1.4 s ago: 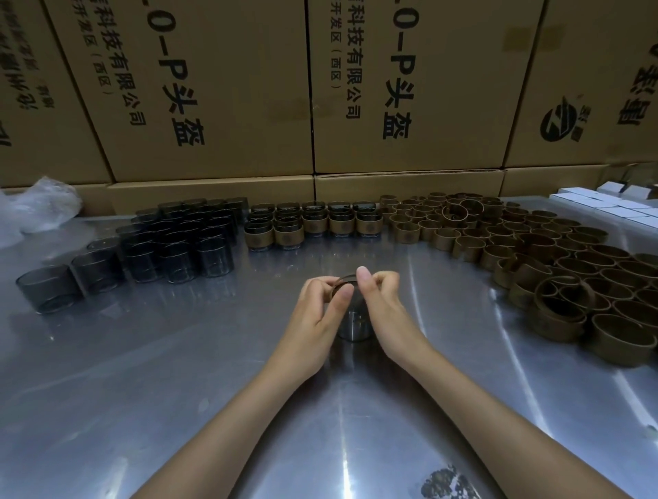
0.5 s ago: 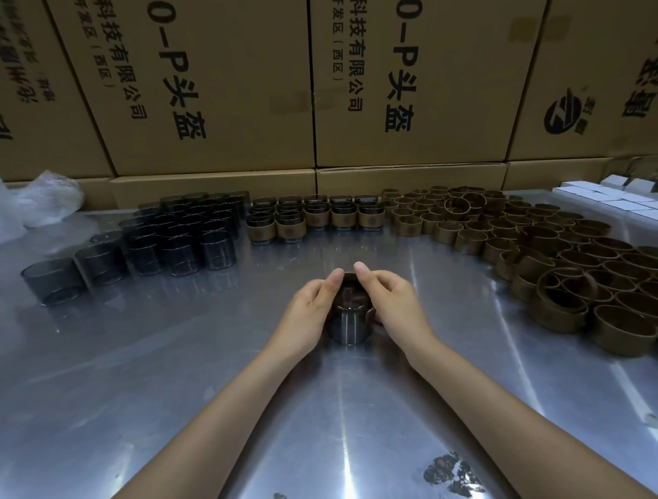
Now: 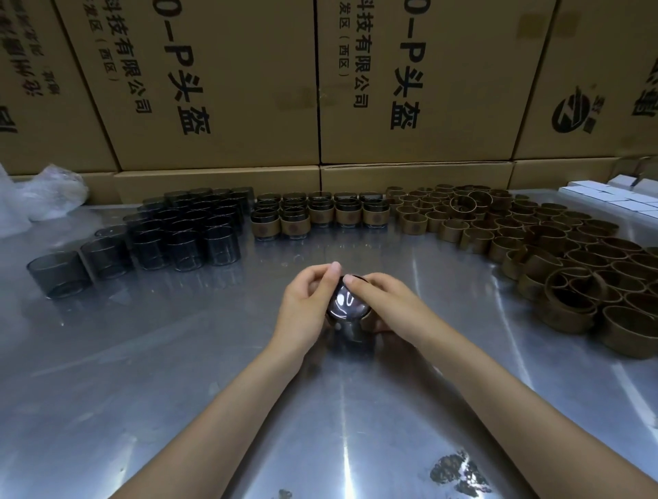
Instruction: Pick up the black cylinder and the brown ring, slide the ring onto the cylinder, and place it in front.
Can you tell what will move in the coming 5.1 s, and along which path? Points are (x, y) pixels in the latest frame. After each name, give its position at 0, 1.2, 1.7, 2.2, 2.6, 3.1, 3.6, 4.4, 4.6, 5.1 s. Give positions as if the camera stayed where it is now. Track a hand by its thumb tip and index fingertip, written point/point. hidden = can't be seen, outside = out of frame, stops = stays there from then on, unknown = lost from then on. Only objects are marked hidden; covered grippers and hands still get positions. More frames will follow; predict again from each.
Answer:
black translucent cylinder: (351, 307) (373, 308) (365, 315) (339, 299) (344, 306) (341, 293) (330, 236) (322, 223) stops
brown ring: (352, 320) (371, 283) (363, 294) (339, 302) (345, 310) (344, 295) (330, 238) (323, 226) stops
left hand: (338, 264)/(346, 271) (346, 253)/(376, 285) (330, 250)/(353, 291) (315, 259)/(340, 269) (348, 277)/(340, 275) (330, 262)/(336, 265) (302, 231)/(289, 214) (294, 244)/(290, 210) (288, 241)/(293, 218) (197, 285)/(202, 273)
right hand: (340, 275)/(343, 286) (402, 239)/(366, 267) (397, 236)/(364, 271) (330, 288)/(329, 280) (335, 298)/(340, 277) (324, 295)/(338, 274) (321, 232)/(344, 219) (322, 226)/(345, 226) (320, 245)/(333, 234) (323, 301)/(323, 286)

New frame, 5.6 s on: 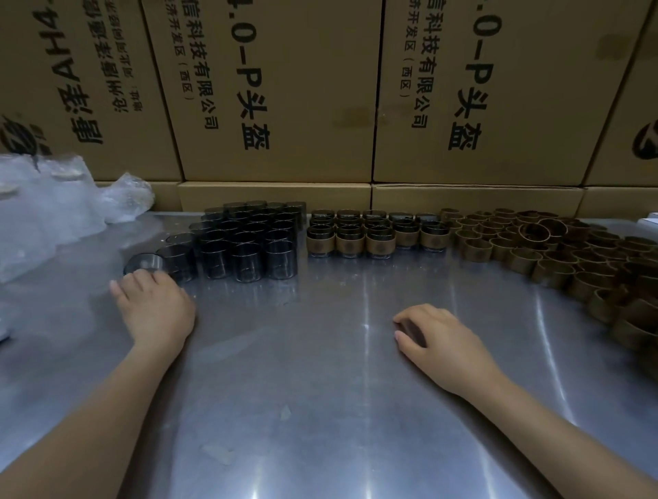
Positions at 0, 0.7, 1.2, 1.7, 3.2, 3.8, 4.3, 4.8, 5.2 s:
black translucent cylinder: (145, 269) (408, 311) (414, 311) (417, 316) (424, 323) (414, 316) (410, 312) (414, 308) (439, 308)
brown ring: (657, 311) (657, 311) (657, 311) (644, 307) (434, 298) (422, 294) (418, 293) (421, 306) (448, 306)
left hand: (176, 295)/(152, 286) (413, 341)/(419, 335) (417, 336)/(407, 299) (437, 341)/(411, 296) (411, 291)/(425, 286) (413, 290)/(420, 288) (400, 279)/(409, 290) (403, 288)/(394, 277) (431, 293)/(439, 307)
right hand: (394, 326)/(391, 313) (402, 298)/(397, 315) (391, 321)/(409, 276) (552, 294)/(566, 285) (420, 295)/(423, 271) (424, 290)/(408, 283) (425, 290)/(411, 292) (428, 305)/(409, 303) (469, 317)/(416, 310)

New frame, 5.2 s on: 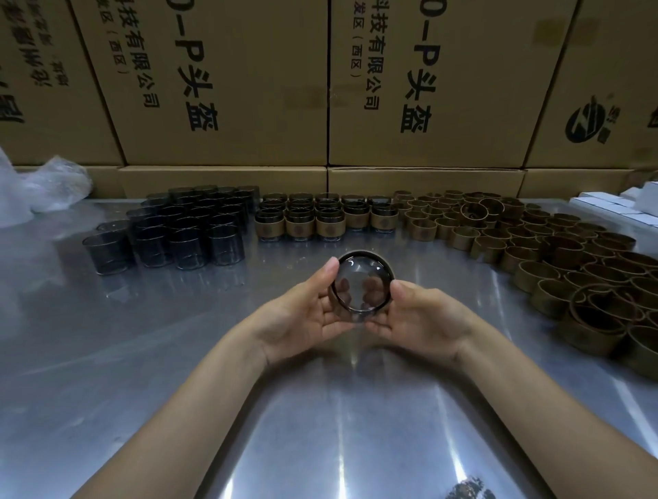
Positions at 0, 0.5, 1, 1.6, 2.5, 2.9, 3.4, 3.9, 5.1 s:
black translucent cylinder: (361, 283) (369, 285) (359, 311) (360, 306) (367, 247) (366, 229) stops
brown ring: (362, 280) (370, 283) (358, 292) (360, 308) (367, 250) (366, 231) stops
black translucent cylinder: (227, 244) (227, 244) (227, 244) (227, 244) (227, 244) (227, 244) (227, 244) (227, 244) (353, 280)
left hand: (348, 268)/(370, 284) (344, 267)/(373, 287) (325, 241)/(348, 298) (353, 266)/(362, 284) (299, 242)/(281, 216) (297, 235)/(276, 210) (294, 237)/(280, 215) (267, 252)/(273, 241) (336, 273)/(344, 271)
right hand: (384, 289)/(343, 287) (382, 287)/(349, 277) (373, 242)/(362, 295) (365, 254)/(360, 294) (352, 242)/(380, 229) (356, 224)/(383, 214) (357, 225)/(388, 218) (366, 250)/(383, 232) (348, 295)/(366, 271)

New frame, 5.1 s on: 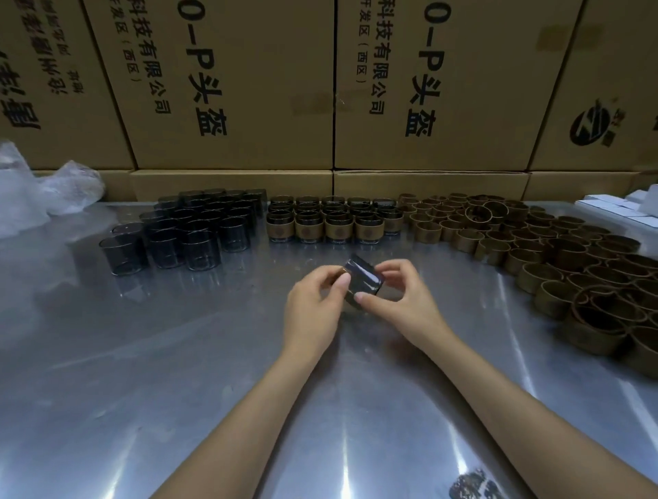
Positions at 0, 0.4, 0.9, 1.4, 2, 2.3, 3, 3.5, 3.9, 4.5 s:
black translucent cylinder: (360, 281) (381, 291) (377, 295) (377, 295) (377, 295) (377, 295) (376, 297) (378, 293) (378, 300) (380, 285)
brown ring: (556, 298) (556, 298) (556, 298) (538, 298) (445, 282) (397, 261) (372, 268) (374, 268) (374, 263) (378, 249)
left hand: (344, 274)/(351, 272) (364, 296)/(367, 268) (349, 296)/(352, 271) (352, 298)/(359, 283) (350, 297)/(360, 283) (387, 282)/(368, 231) (376, 261)/(378, 265) (380, 279)/(380, 260) (373, 264)/(394, 270) (376, 262)/(380, 264)
right hand: (355, 296)/(373, 273) (365, 291)/(388, 247) (399, 258)/(408, 241) (478, 294)/(508, 287) (448, 288)/(447, 270) (405, 249)/(398, 255) (392, 254)/(373, 253) (395, 257)/(385, 253) (391, 253)/(377, 265) (398, 247)/(370, 257)

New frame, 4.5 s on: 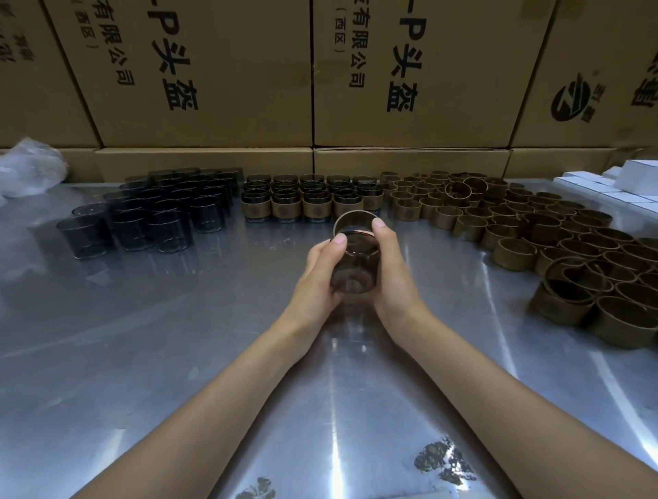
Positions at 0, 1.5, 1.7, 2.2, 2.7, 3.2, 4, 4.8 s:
black translucent cylinder: (355, 262) (352, 254) (357, 251) (352, 287) (348, 290) (341, 277) (377, 221) (378, 208)
brown ring: (357, 227) (352, 263) (357, 252) (351, 270) (347, 277) (339, 282) (377, 222) (377, 209)
left hand: (347, 237)/(354, 241) (332, 254)/(356, 257) (333, 259)/(362, 259) (330, 221)/(335, 271) (324, 227)/(336, 272) (325, 248)/(332, 265) (260, 216)/(243, 205) (261, 214)/(241, 201)
right hand: (370, 221)/(344, 233) (379, 239)/(332, 247) (392, 238)/(341, 245) (362, 216)/(369, 262) (355, 217)/(359, 266) (328, 277)/(352, 276) (372, 222)/(397, 200) (377, 208)/(405, 197)

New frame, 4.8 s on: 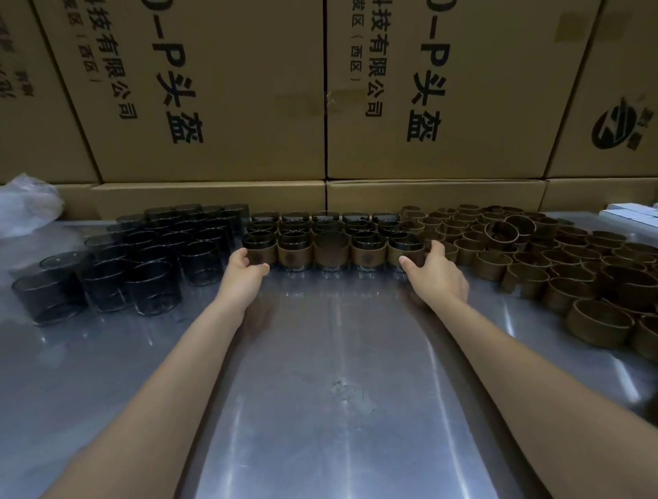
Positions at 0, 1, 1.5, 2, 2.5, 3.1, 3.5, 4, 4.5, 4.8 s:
black translucent cylinder: (154, 288) (157, 278) (199, 294) (366, 341) (377, 330) (388, 356) (389, 361) (388, 360) (395, 379) (395, 379)
brown ring: (598, 323) (598, 323) (598, 323) (598, 323) (598, 323) (598, 323) (571, 321) (543, 316) (409, 309) (405, 310)
left hand: (265, 263)/(243, 246) (199, 303)/(186, 296) (217, 323)/(221, 319) (378, 367)/(400, 353) (375, 372)/(383, 304) (397, 396)/(373, 332) (407, 384)/(370, 325) (402, 375)/(366, 322) (392, 327)/(401, 315) (380, 331)/(390, 329)
right hand: (404, 255)/(437, 240) (391, 318)/(384, 306) (393, 319)/(386, 307) (373, 384)/(378, 343) (380, 342)/(398, 301) (365, 356)/(394, 283) (505, 311)/(513, 292) (519, 319)/(508, 309) (440, 297)/(427, 279) (438, 300)/(398, 284)

